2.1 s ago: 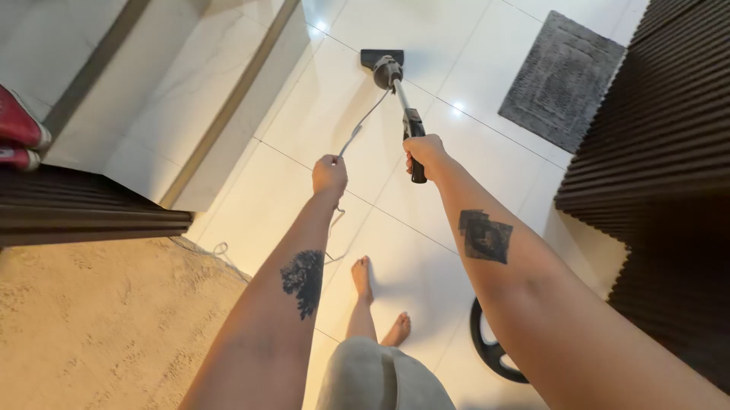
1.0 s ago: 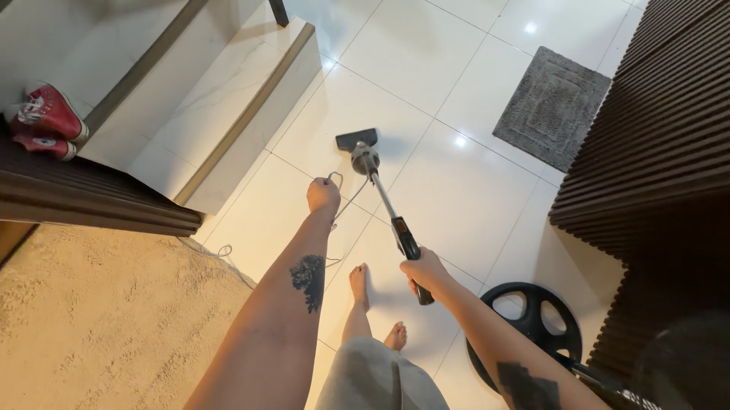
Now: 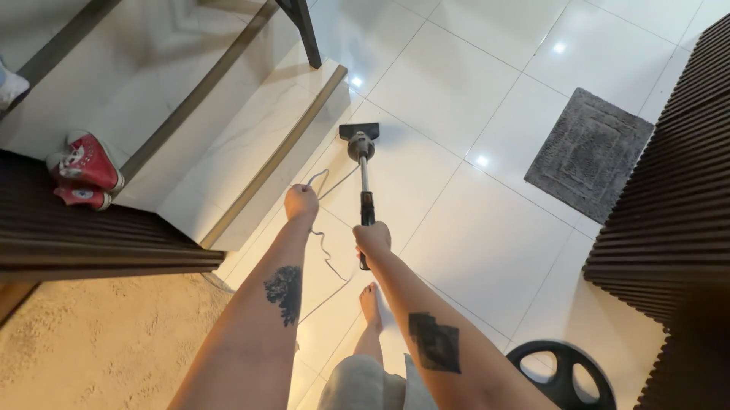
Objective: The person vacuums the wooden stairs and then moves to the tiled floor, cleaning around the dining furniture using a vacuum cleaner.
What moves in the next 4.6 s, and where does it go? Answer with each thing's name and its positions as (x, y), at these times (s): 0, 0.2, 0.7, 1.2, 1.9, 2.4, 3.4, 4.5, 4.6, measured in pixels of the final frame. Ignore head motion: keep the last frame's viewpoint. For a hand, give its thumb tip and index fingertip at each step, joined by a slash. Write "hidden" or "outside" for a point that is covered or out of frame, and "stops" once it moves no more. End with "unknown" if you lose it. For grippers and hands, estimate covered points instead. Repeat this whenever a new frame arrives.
black stick vacuum cleaner: (365, 182) (356, 156) (381, 140) (414, 137) (445, 95) (445, 127) (491, 101) (461, 75) (456, 64)
grey vacuum power cord: (319, 237) (297, 224) (324, 171) (397, 170) (384, 144) (379, 233) (350, 321) (355, 303) (350, 300)
left hand: (309, 186)/(309, 189) (290, 174)/(292, 179) (320, 181)/(320, 166) (398, 170)/(400, 176) (375, 152)/(372, 159) (435, 111)/(436, 123) (446, 84)/(456, 87) (427, 71)/(437, 75) (421, 59)/(431, 63)
right hand: (359, 232)/(361, 236) (345, 207)/(348, 212) (387, 178)/(392, 181) (421, 161)/(426, 165) (460, 99)/(464, 98) (455, 139)/(459, 143) (561, 146)/(560, 142) (537, 94)/(535, 93) (526, 74)/(527, 74)

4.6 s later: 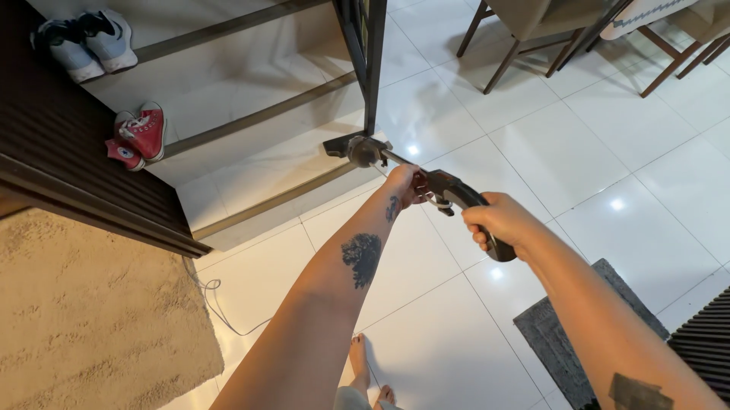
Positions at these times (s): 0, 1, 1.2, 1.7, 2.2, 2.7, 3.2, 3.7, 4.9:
black stick vacuum cleaner: (431, 182) (438, 165) (443, 186) (374, 188) (340, 198) (348, 231) (248, 242) (244, 267) (288, 273)
grey vacuum power cord: (244, 333) (316, 275) (321, 284) (363, 249) (330, 268) (347, 269) (265, 326) (245, 336) (278, 323)
left hand: (416, 166)/(421, 172) (424, 150)/(423, 157) (426, 172)/(426, 179) (359, 174)/(359, 177) (330, 182)/(331, 186) (338, 214)/(339, 222) (248, 222)/(249, 228) (246, 247)/(243, 253) (282, 245)/(284, 249)
right hand: (465, 216)/(468, 218) (472, 191)/(456, 176) (489, 217)/(467, 198) (402, 217)/(393, 203) (355, 234)/(350, 218) (382, 279)/(364, 246) (254, 292)/(255, 262) (252, 328)/(252, 288) (307, 330)/(300, 293)

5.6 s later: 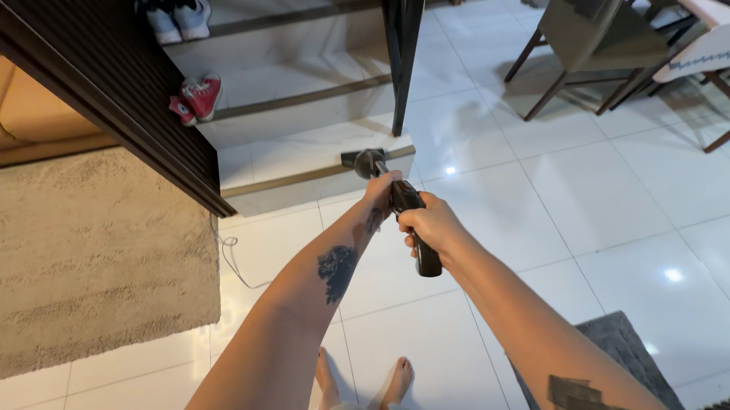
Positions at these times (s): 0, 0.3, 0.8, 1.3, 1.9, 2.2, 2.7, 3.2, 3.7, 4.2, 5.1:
black stick vacuum cleaner: (399, 191) (414, 159) (303, 131) (240, 135) (201, 113) (225, 120) (282, 127) (315, 97) (329, 98) (371, 115) (431, 89)
grey vacuum power cord: (253, 287) (375, 229) (311, 256) (238, 258) (228, 251) (223, 259) (263, 254) (305, 218) (318, 153) (341, 206) (227, 230)
left hand: (401, 175)/(400, 179) (411, 141)/(407, 149) (302, 109)/(304, 113) (250, 123)/(249, 124) (222, 99)/(222, 106) (238, 105)/(239, 112) (295, 114)/(293, 124) (322, 88)/(321, 95) (335, 89)/(335, 96) (376, 105)/(380, 112) (433, 80)/(430, 86)
right hand: (404, 226)/(401, 208) (437, 203)/(424, 182) (310, 183)/(309, 152) (220, 175)/(235, 145) (150, 130)/(182, 119) (193, 133)/(204, 132) (256, 141)/(264, 142) (302, 100)/(303, 105) (315, 98)/(317, 102) (362, 117)/(366, 119) (449, 83)/(440, 88)

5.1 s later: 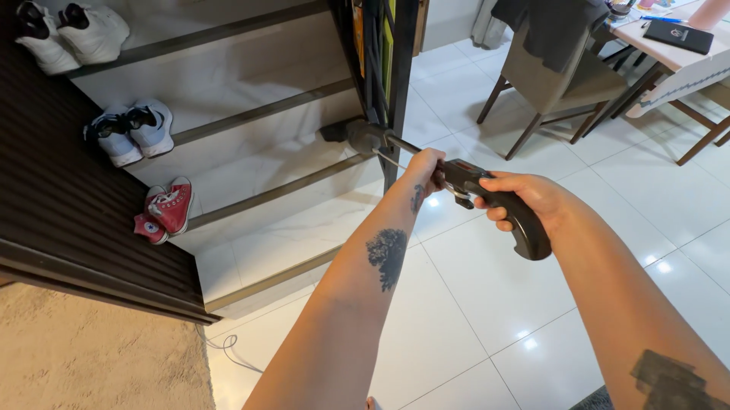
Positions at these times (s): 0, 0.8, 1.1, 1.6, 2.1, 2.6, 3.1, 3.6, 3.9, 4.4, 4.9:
black stick vacuum cleaner: (449, 172) (383, 215) (346, 209) (243, 168) (188, 122) (198, 123) (253, 148) (267, 124) (280, 96) (384, 123) (418, 88)
grey vacuum power cord: (245, 366) (375, 298) (349, 333) (302, 317) (271, 288) (265, 287) (298, 303) (306, 284) (283, 255) (340, 260) (221, 302)
left hand: (441, 153)/(439, 160) (375, 183)/(376, 186) (337, 165)/(336, 172) (247, 135)/(245, 140) (202, 106)/(207, 114) (209, 104)/(211, 110) (255, 122)/(258, 127) (266, 102)/(267, 110) (278, 79)/(279, 88) (369, 106)/(376, 113) (406, 78)/(414, 82)
right hand: (484, 181)/(468, 180) (404, 284)/(392, 241) (374, 323)/(359, 253) (233, 245)/(240, 185) (137, 164)/(160, 139) (157, 147)/(163, 138) (226, 181)/(230, 164) (249, 142)/(249, 132) (272, 102)/(270, 103) (411, 129)/(398, 119) (452, 87)/(436, 86)

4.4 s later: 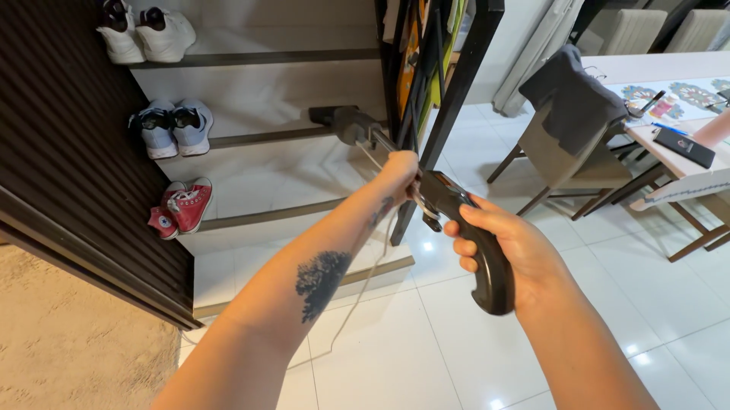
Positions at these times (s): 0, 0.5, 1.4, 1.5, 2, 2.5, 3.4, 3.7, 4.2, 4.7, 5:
black stick vacuum cleaner: (429, 186) (462, 159) (407, 176) (403, 176) (396, 141) (272, 84) (218, 53) (240, 68) (273, 70) (297, 53) (310, 56)
grey vacuum power cord: (356, 302) (232, 321) (359, 268) (354, 273) (349, 291) (271, 249) (259, 245) (263, 240) (280, 236) (290, 203) (298, 196)
left hand: (412, 163)/(417, 171) (448, 144)/(456, 149) (402, 152)/(398, 159) (398, 153)/(394, 159) (384, 102)/(378, 111) (280, 61)/(270, 67) (236, 39)/(239, 50) (257, 52)/(259, 60) (289, 53)/(284, 63) (307, 40)/(309, 51) (317, 49)/(314, 57)
right hand: (467, 208)/(451, 192) (504, 173)/(486, 166) (431, 225)/(421, 185) (431, 229)/(417, 186) (436, 225)/(413, 151) (256, 140)/(263, 83) (167, 57)/(177, 56) (195, 76)/(206, 72) (224, 78)/(237, 70) (267, 55)/(274, 46) (286, 58)/(290, 53)

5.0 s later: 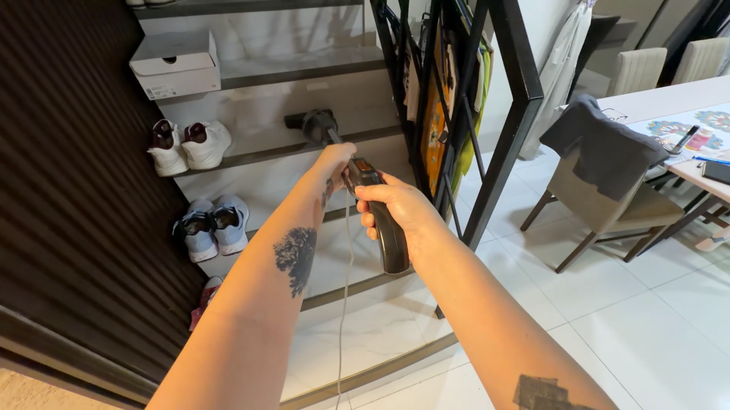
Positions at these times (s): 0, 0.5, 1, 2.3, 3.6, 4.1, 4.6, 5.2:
black stick vacuum cleaner: (358, 169) (403, 190) (453, 190) (501, 225) (428, 265) (465, 287) (470, 179) (362, 88)
grey vacuum power cord: (344, 296) (372, 313) (413, 309) (417, 365) (393, 372) (431, 402) (390, 351) (348, 249)
left hand: (353, 152)/(350, 159) (393, 163)/(388, 170) (435, 160)/(436, 168) (466, 193)/(463, 200) (409, 234)/(411, 239) (433, 247)/(426, 253) (426, 130)/(421, 139) (346, 71)/(342, 77)
right hand: (360, 192)/(356, 181) (416, 225)/(411, 210) (488, 220)/(477, 202) (581, 296)/(539, 249) (477, 346)/(453, 292) (547, 396)/(498, 332) (592, 320)/(523, 224) (391, 139)/(372, 92)

